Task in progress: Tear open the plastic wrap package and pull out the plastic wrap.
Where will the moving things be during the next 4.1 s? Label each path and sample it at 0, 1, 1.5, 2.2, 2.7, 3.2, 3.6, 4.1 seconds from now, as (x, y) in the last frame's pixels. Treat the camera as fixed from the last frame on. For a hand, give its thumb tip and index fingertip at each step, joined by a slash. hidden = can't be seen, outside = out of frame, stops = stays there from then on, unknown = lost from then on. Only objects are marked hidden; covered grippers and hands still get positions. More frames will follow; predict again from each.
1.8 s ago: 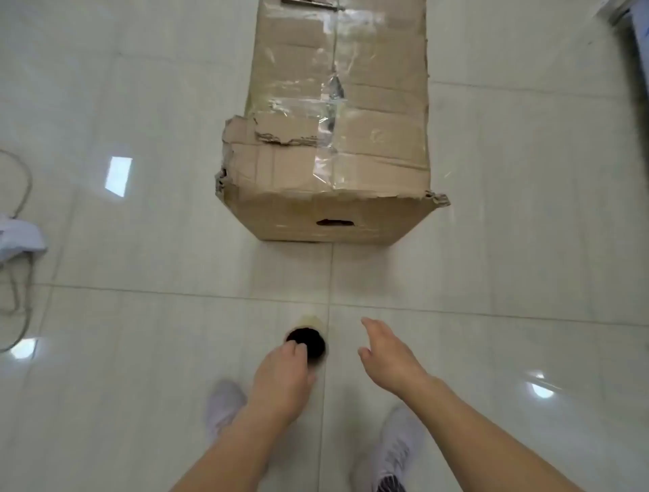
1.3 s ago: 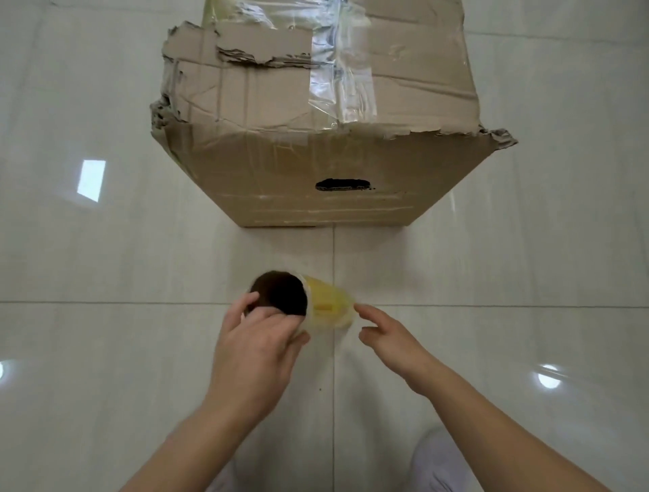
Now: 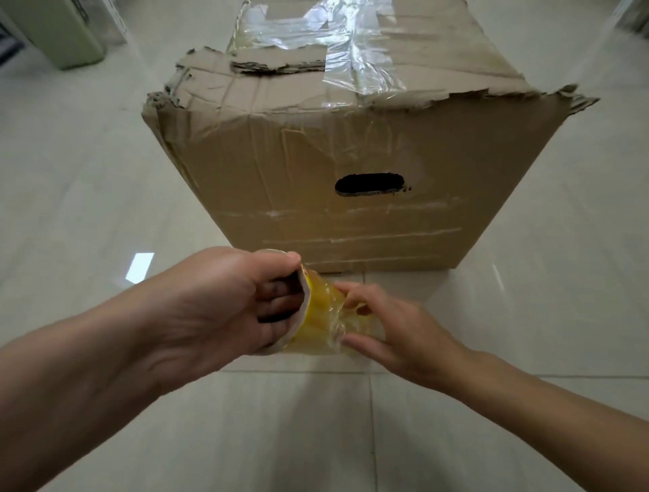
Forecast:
yellow plastic wrap roll: (314, 312) (309, 315) (313, 304) (288, 324) (292, 365) (300, 333) (277, 363) (265, 349)
left hand: (311, 263)/(312, 273) (319, 305)/(326, 302) (321, 297)/(279, 310) (293, 295)/(260, 300) (303, 344)/(271, 334) (323, 373)/(301, 372) (282, 367)/(264, 338) (246, 325)/(232, 309)
right hand: (337, 344)/(337, 293) (330, 307)/(331, 302) (368, 248)/(369, 263) (337, 325)/(339, 330) (348, 326)/(334, 320) (339, 285)/(340, 285) (316, 333)/(311, 309) (308, 281)/(302, 296)

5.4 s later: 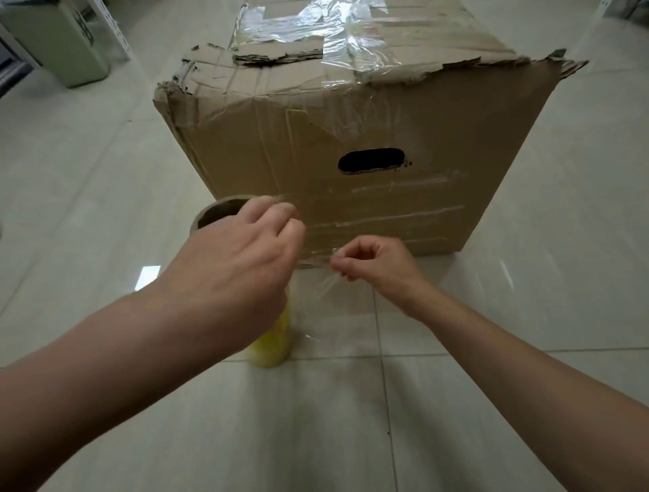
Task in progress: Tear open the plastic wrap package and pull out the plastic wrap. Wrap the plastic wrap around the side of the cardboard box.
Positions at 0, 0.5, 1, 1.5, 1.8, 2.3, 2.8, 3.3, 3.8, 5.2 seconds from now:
yellow plastic wrap roll: (266, 320) (244, 308) (231, 312) (215, 316) (252, 329) (348, 350) (358, 329) (369, 312) (360, 335) (385, 239)
left hand: (269, 280)/(290, 238) (322, 260)/(302, 247) (285, 234)/(279, 249) (265, 230)/(261, 245) (247, 241)/(251, 252) (263, 263)/(265, 277) (257, 200)/(261, 209) (203, 195)/(213, 206) (206, 200)/(218, 210) (514, 144)/(508, 141)
right hand: (329, 264)/(334, 262) (320, 257)/(326, 255) (302, 257)/(299, 248) (290, 313)/(287, 288) (315, 304)/(317, 304) (394, 268)/(400, 272) (408, 315)/(420, 306) (479, 189)/(476, 207) (449, 227)/(456, 240) (471, 264)/(458, 262)

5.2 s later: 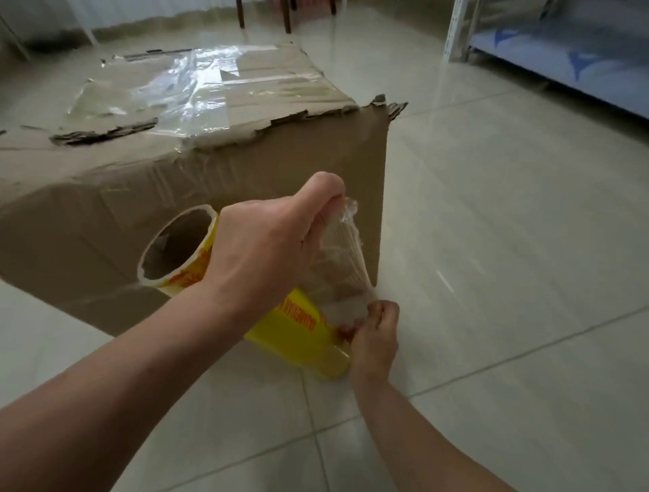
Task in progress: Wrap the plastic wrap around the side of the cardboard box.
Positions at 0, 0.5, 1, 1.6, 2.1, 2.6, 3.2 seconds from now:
yellow plastic wrap roll: (266, 309) (280, 291) (271, 282) (264, 279) (275, 281) (286, 290) (292, 286)
left hand: (344, 194)/(343, 190) (373, 151)/(356, 160) (385, 145)/(380, 160) (386, 152)/(370, 151) (360, 198)/(382, 155) (350, 175)/(383, 151) (352, 173)/(382, 162)
right hand: (378, 304)/(364, 306) (378, 286)/(366, 290) (376, 274)/(367, 282) (367, 272)/(352, 280) (353, 259)/(342, 269) (366, 270)/(347, 281) (355, 256)/(349, 266)

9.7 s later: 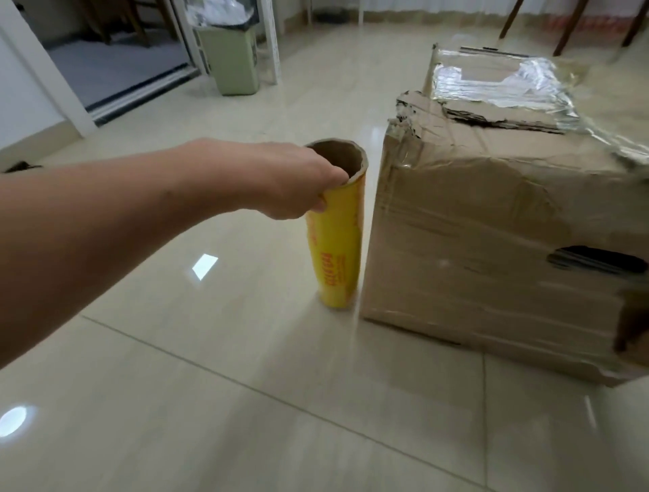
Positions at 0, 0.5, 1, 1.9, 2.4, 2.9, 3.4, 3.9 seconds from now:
yellow plastic wrap roll: (336, 231) (346, 242) (365, 236) hidden hidden hidden hidden hidden
left hand: (329, 198)/(326, 190) (329, 196)/(351, 172) (532, 330)/(552, 317) outside outside outside unknown

